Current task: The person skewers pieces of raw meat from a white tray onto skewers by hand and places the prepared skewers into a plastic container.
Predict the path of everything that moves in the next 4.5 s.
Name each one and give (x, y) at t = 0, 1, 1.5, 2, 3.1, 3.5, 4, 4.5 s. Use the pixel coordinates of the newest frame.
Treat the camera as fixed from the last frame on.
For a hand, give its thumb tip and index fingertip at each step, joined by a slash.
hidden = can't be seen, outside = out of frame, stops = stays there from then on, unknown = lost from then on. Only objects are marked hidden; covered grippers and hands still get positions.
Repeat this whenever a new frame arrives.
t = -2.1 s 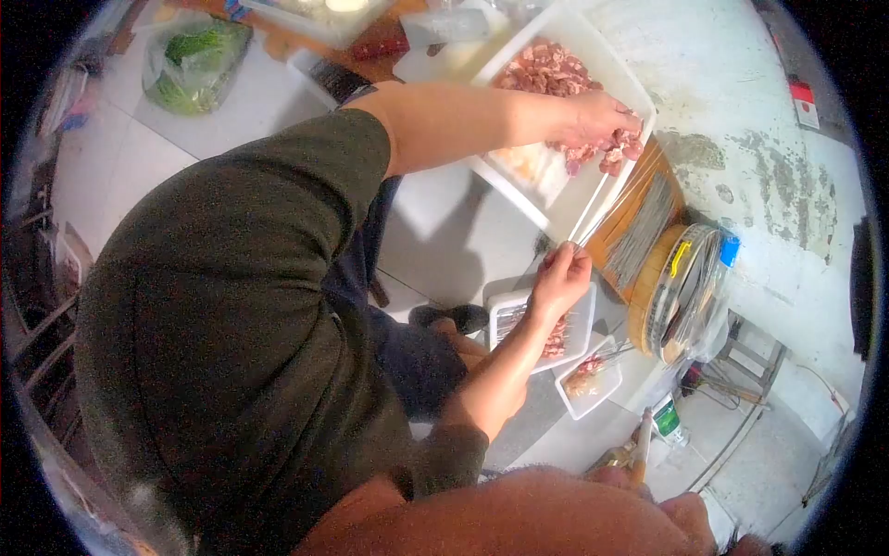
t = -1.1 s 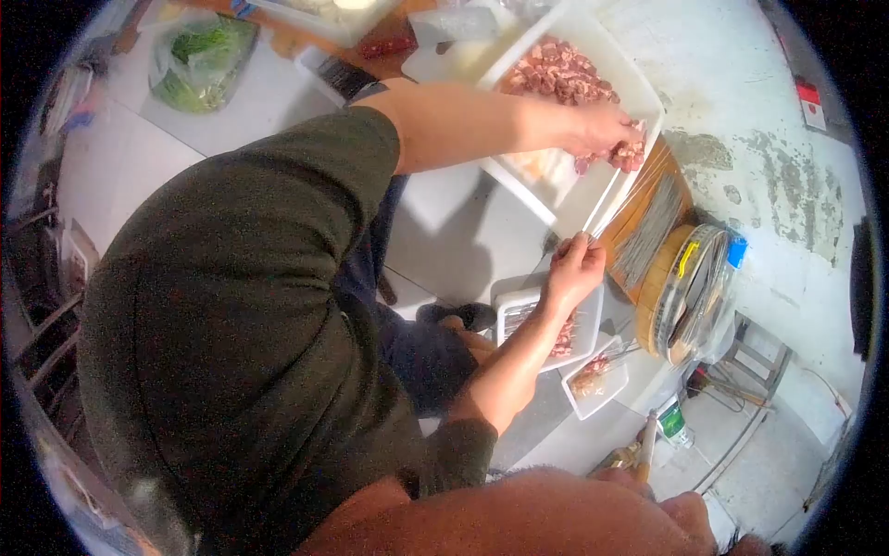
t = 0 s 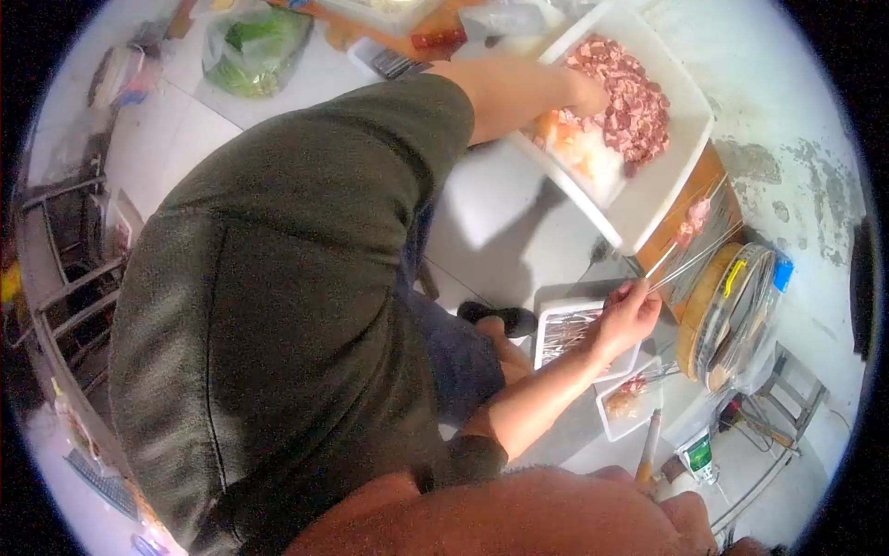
left hand: (585, 107)/(589, 108) (575, 100)/(576, 99) (603, 114)/(599, 111) (607, 173)/(600, 170) (595, 114)/(594, 113) (601, 108)/(602, 106) (612, 146)/(615, 138) (677, 139)/(678, 135)

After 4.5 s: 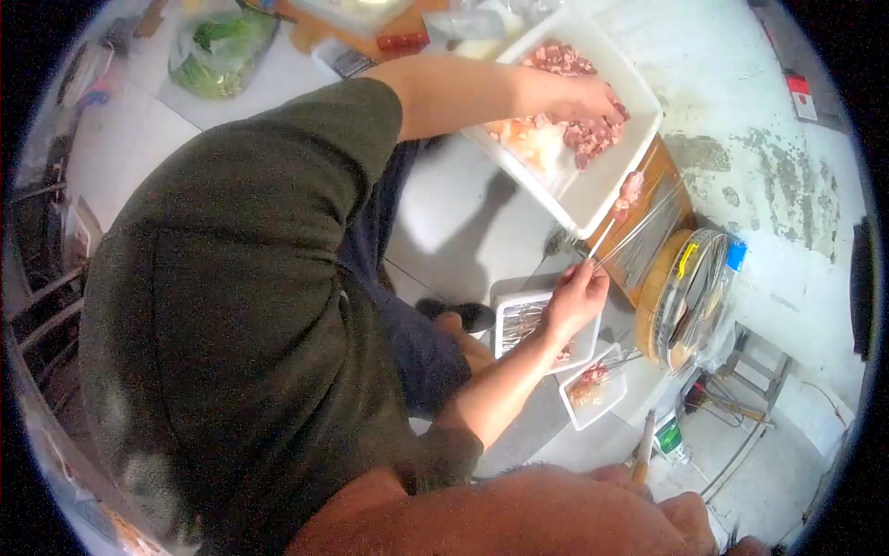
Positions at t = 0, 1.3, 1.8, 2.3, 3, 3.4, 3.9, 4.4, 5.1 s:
metal skewer loaded with meat: (622, 206) (601, 197) (603, 200) (601, 197) (596, 196) (595, 192) (596, 196) (606, 193) (607, 195)
bunch of bare metal skewers: (639, 225) (630, 209) (632, 211) (629, 207) (626, 206) (624, 202) (626, 208) (633, 202) (634, 206)
chunk of raw red meat: (614, 111) (621, 117) (627, 125) (629, 123) (626, 122) (628, 124) (624, 120) (629, 126) (628, 128)
left hand: (623, 127)/(624, 124) (625, 125)/(630, 123) (630, 123)/(639, 125) (636, 125)/(641, 120) (636, 121)/(639, 127) (638, 111)/(640, 125) (637, 107)/(637, 118) (641, 114)/(643, 123) (639, 112)/(642, 124)
right hand: (589, 263)/(587, 263) (575, 252)/(571, 257) (580, 254)/(573, 259) (576, 252)/(571, 258) (575, 258)/(567, 264) (573, 248)/(566, 257) (576, 259)/(570, 264) (579, 248)/(572, 256) (582, 257)/(574, 264)

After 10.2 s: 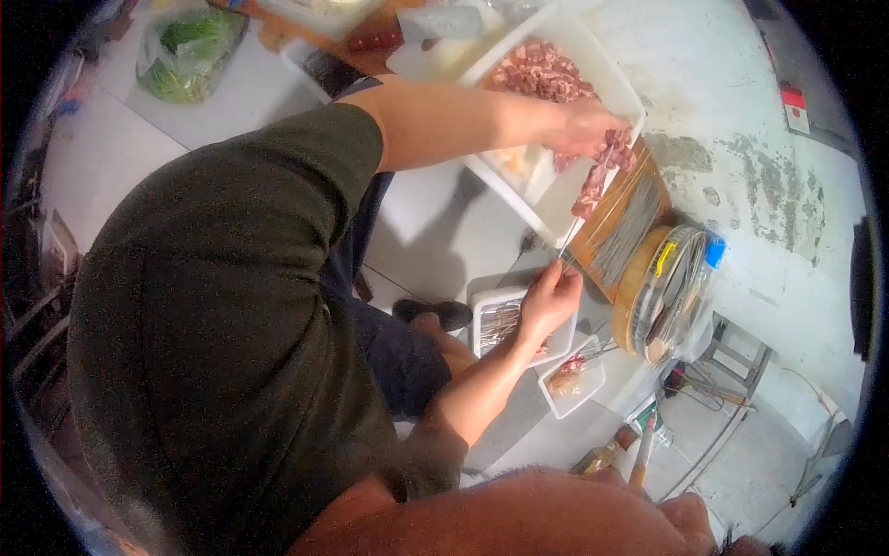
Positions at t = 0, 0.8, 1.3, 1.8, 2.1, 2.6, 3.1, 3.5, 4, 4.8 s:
metal skewer loaded with meat: (583, 204) (578, 208) (579, 207) (578, 198) (579, 204) (579, 198) (579, 197) (577, 198) (575, 191) (579, 185)
bunch of bare metal skewers: (611, 213) (605, 216) (607, 215) (605, 205) (606, 209) (607, 205) (607, 202) (607, 202) (603, 196) (606, 191)
right hand: (558, 261)/(553, 270) (557, 266)/(550, 276) (556, 265)/(552, 274) (548, 252)/(540, 261) (552, 258)/(546, 267) (549, 252)/(543, 261) (551, 255)/(543, 263) (551, 255)/(542, 264) (545, 244)/(541, 254) (550, 233)/(545, 240)

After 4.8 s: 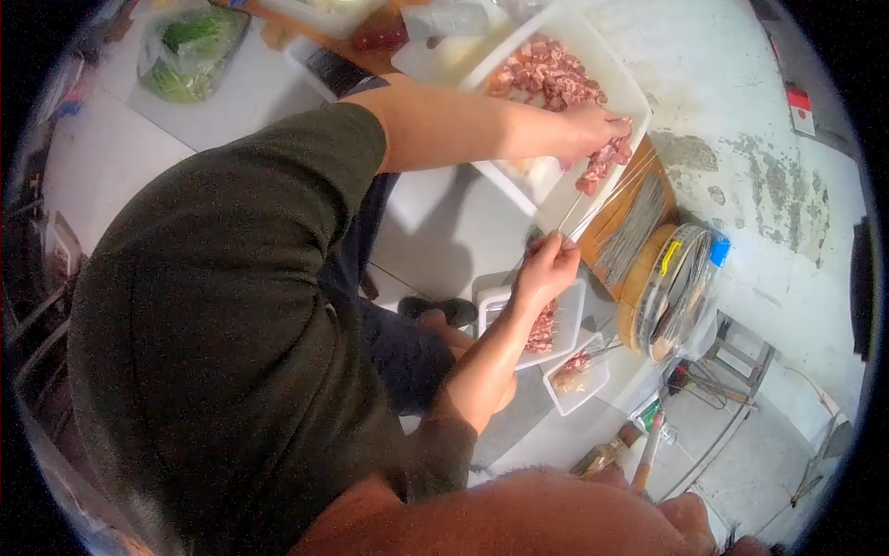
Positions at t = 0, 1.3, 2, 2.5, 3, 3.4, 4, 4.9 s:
metal skewer loaded with meat: (586, 185) (593, 186) (585, 199) (574, 201) stops
bunch of bare metal skewers: (613, 192) (616, 198) (604, 186) (588, 179) (621, 203) (642, 258) (632, 249) (601, 190)
chunk of raw red meat: (615, 152) (613, 154) (587, 173) (573, 181) stops
small fatty piece of raw meat: hidden hidden hidden hidden hidden hidden (574, 123) (611, 115)
left hand: (628, 130)/(627, 150) (620, 173)/(616, 174) (601, 106)/(594, 106) (595, 77)/(586, 79) (563, 102)/(564, 99) (521, 115)/(526, 116) (582, 123)/(581, 131) (620, 116)/(626, 119)
right hand: (556, 233)/(551, 240) (565, 232)/(562, 239) (585, 236)/(584, 240) (583, 228)/(581, 235) (587, 245)/(589, 249) (596, 289)/(584, 290) (588, 290)/(582, 285) (554, 241)/(551, 245)

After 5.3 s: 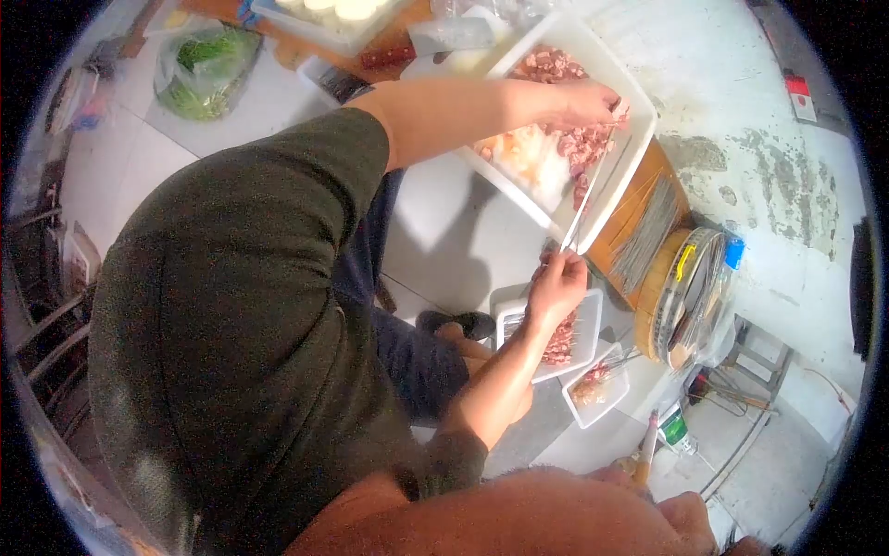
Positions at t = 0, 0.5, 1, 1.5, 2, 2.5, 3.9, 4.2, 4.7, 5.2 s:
bunch of bare metal skewers: (593, 188) (600, 198) (593, 221) (580, 218) (567, 245) (594, 192) (591, 187) stops
small fatty piece of raw meat: (618, 111) (618, 118) (614, 116) (617, 119) (607, 117) (614, 120) (617, 120) (619, 122) (621, 127) (621, 132)
left hand: (621, 132)/(622, 128) (627, 117)/(633, 122) (624, 115)/(621, 117) (623, 114)/(625, 118) (618, 114)/(621, 121) (622, 112)/(629, 121) (630, 117)/(631, 132) (632, 116)/(632, 131) (634, 121)/(629, 136) (632, 125)/(628, 142)
right hand: (559, 250)/(557, 256) (568, 260)/(566, 265) (571, 287)/(570, 290) (567, 278)/(563, 282) (570, 310)/(571, 313) (561, 254)/(553, 264) (565, 250)/(557, 256) (570, 251)/(561, 257) (567, 245)/(559, 255) (570, 241)/(563, 251)

